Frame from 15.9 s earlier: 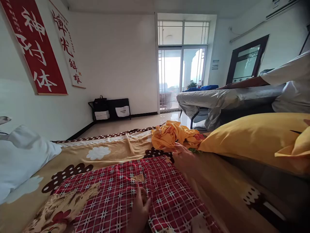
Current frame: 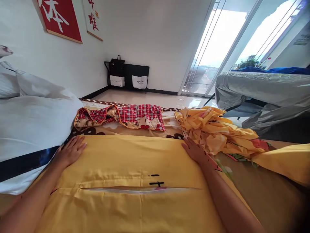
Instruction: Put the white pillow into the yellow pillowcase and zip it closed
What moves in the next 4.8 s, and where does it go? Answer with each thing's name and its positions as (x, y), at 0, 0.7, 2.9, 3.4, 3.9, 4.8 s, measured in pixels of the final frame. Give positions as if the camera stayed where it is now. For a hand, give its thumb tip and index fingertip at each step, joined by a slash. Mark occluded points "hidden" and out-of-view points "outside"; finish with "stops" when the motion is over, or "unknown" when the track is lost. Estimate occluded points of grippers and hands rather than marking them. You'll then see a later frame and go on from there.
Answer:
yellow carrot-print pillowcase: (136, 181) (137, 202) (142, 182) hidden hidden hidden
white pillow with navy stripe: (34, 129) (34, 129) outside (164, 82) (261, 196) (270, 207)
left hand: (84, 144)/(83, 136) (89, 186)/(97, 171) unknown
right hand: (184, 144)/(185, 139) (210, 191)/(204, 182) (132, 231)/(128, 217) unknown

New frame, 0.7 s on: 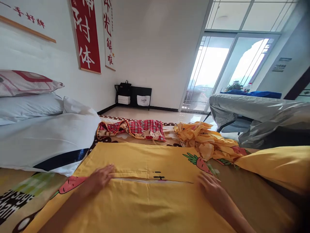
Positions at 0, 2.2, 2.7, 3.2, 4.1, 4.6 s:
yellow carrot-print pillowcase: (145, 189) (149, 171) outside stops
white pillow with navy stripe: (51, 139) (43, 69) (164, 105) (235, 183) (246, 195) (240, 190)
left hand: (113, 173)/(116, 166) outside unknown
right hand: (199, 182)/(195, 177) (144, 198)/(141, 191) (249, 115)/(302, 73) (267, 134)/(288, 88) (214, 193)/(190, 173) (177, 193)/(176, 163)

